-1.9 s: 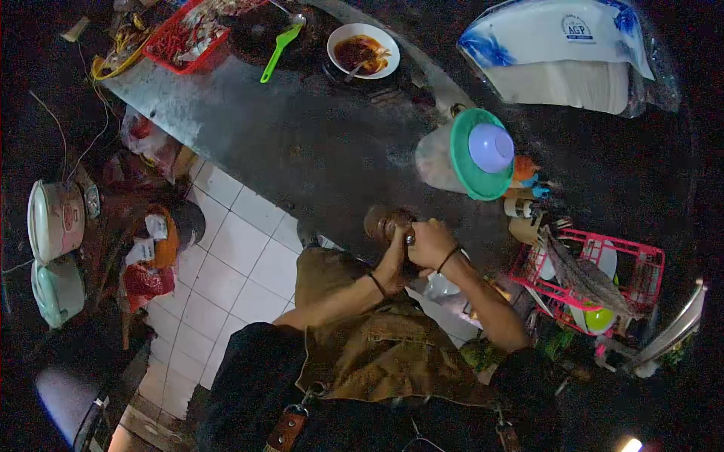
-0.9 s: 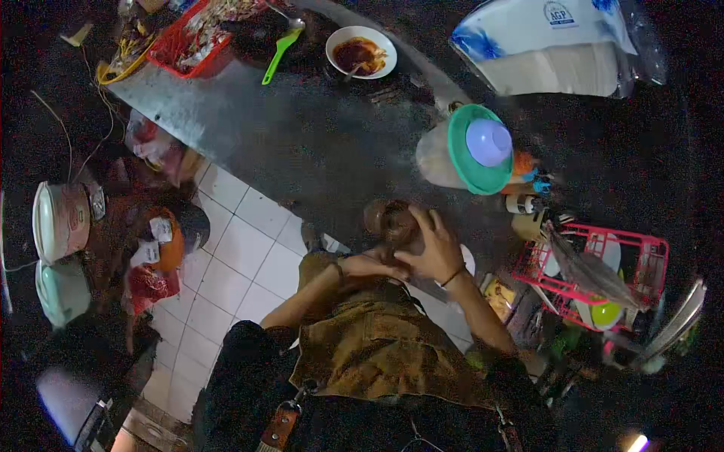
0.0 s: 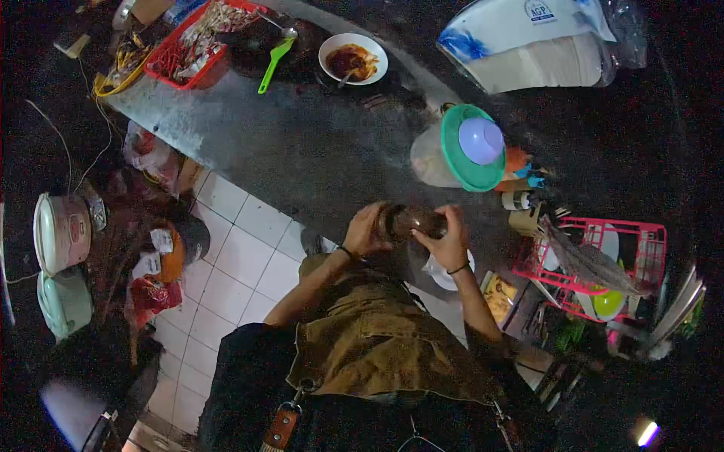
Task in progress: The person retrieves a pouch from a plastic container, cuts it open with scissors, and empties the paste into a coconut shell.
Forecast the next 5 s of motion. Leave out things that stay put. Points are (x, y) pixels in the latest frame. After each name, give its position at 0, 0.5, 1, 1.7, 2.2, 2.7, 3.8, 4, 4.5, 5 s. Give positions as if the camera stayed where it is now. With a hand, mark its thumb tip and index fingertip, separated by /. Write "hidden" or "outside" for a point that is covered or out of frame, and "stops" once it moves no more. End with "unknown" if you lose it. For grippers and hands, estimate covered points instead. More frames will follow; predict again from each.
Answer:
round brown coconut-shell cup: (393, 223) (396, 230) (401, 237) (409, 249) (408, 250) (409, 250) (410, 251) stops
plastic pouch of brown paste: (423, 223) (424, 230) (430, 246) (436, 266) (434, 270) (429, 266) (428, 269) (428, 268) (433, 271) (434, 280)
left hand: (393, 242)/(385, 205) (397, 248)/(397, 210) (395, 257)/(395, 214) (401, 266)/(401, 227) (400, 267)/(402, 228) (405, 267)/(406, 227) (405, 267)/(405, 229) (401, 269)/(403, 229) (404, 269)/(401, 230) (409, 272)/(406, 232)
right hand: (420, 227)/(440, 209) (432, 234)/(434, 211) (433, 260)/(441, 233) (445, 263)/(440, 259) (437, 271)/(439, 266) (430, 274)/(437, 262) (434, 282)/(437, 271) (439, 282)/(442, 272) (443, 281)/(447, 274) (441, 281)/(438, 267)

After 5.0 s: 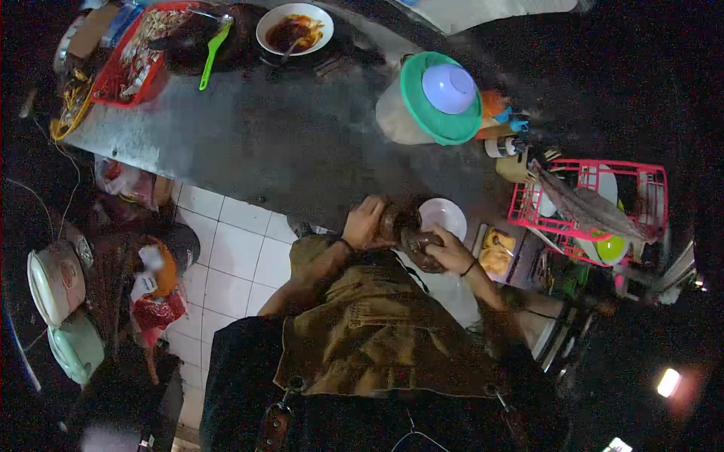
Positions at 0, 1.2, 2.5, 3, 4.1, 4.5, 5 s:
round brown coconut-shell cup: (395, 221) (388, 191) (382, 198) (355, 174) (380, 211) (446, 270) (507, 320)
plastic pouch of brown paste: (421, 246) (418, 234) (410, 228) (423, 237) (478, 262) (515, 317) (515, 352)
left hand: (393, 241)/(384, 199) (394, 208)/(369, 171) (377, 221)/(365, 178) (367, 196)/(334, 153) (372, 209)/(377, 194) (446, 294)/(444, 261) (501, 337)/(508, 316)
right hand: (429, 247)/(424, 232) (425, 221)/(414, 250) (412, 232)/(418, 213) (432, 238)/(429, 228) (471, 269)/(463, 238) (505, 325)/(509, 299) (499, 353)/(506, 352)

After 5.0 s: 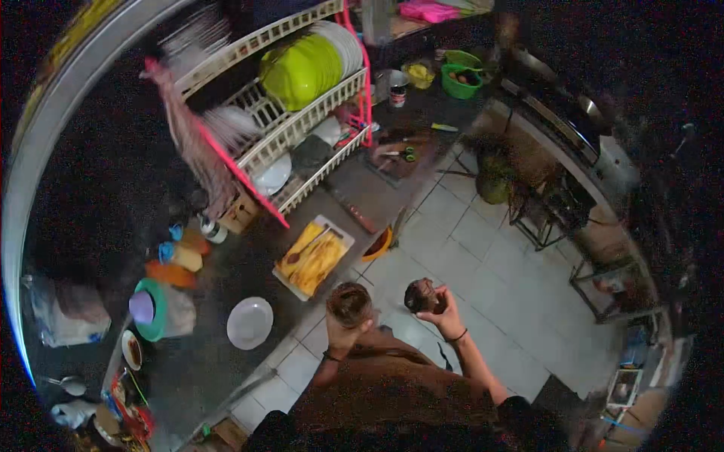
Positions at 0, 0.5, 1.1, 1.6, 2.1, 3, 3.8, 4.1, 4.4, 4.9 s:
round brown coconut-shell cup: (348, 304) (370, 207) (363, 171) (389, 184) (400, 193) (472, 297) (431, 293) (432, 291) (454, 305) (512, 279)
plastic pouch of brown paste: (422, 296) (460, 184) (400, 12) (391, 16) outside stops
metal spoon: (307, 246) (307, 246) (307, 246) (307, 246) (307, 246) (307, 246) (307, 234) (400, 185) (495, 267) (526, 253)
left hand: (369, 321)/(349, 296) (389, 221)/(364, 199) (386, 174)/(350, 168) (402, 177)/(366, 185) (416, 185)/(384, 200) (473, 274)/(467, 317) (435, 265)/(426, 310) (445, 269)/(423, 308) (466, 285)/(439, 322) (519, 268)/(502, 293)
right hand: (418, 314)/(432, 296) (454, 199)/(465, 196) (398, 16)/(399, 4) (399, 18)/(395, 6) (406, 146)/(404, 143) (321, 238)/(320, 232) (311, 220)/(310, 219) (386, 150)/(382, 160) (507, 248)/(508, 250) (536, 245)/(535, 247)

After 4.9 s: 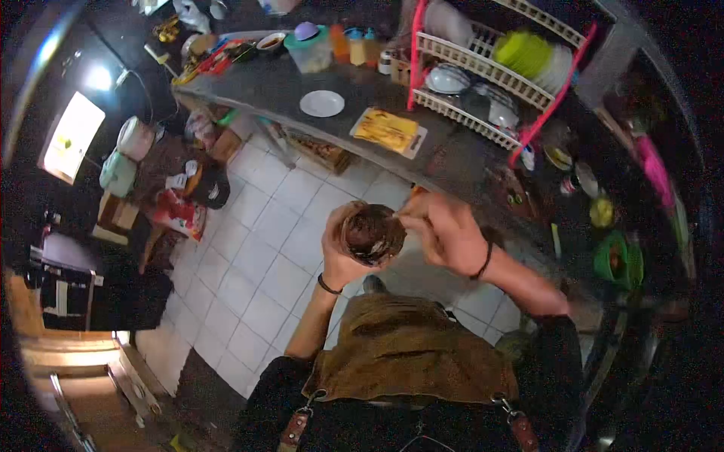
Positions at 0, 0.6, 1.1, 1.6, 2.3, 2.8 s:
round brown coconut-shell cup: (372, 234) (530, 346) (587, 363) (586, 366) (597, 336) (601, 320)
metal spoon: (396, 216) (556, 356) (595, 378) (610, 378) (616, 354) (623, 336)
left hand: (391, 258)/(352, 207) (518, 368)/(543, 325) (585, 369)/(585, 359) (571, 373)/(599, 356) (582, 347)/(611, 328) (588, 337)/(610, 306)
right hand: (411, 236)/(404, 223) (559, 371)/(565, 361) (585, 396)/(595, 392) (610, 383)/(610, 389) (617, 362)/(617, 365) (622, 347)/(626, 342)

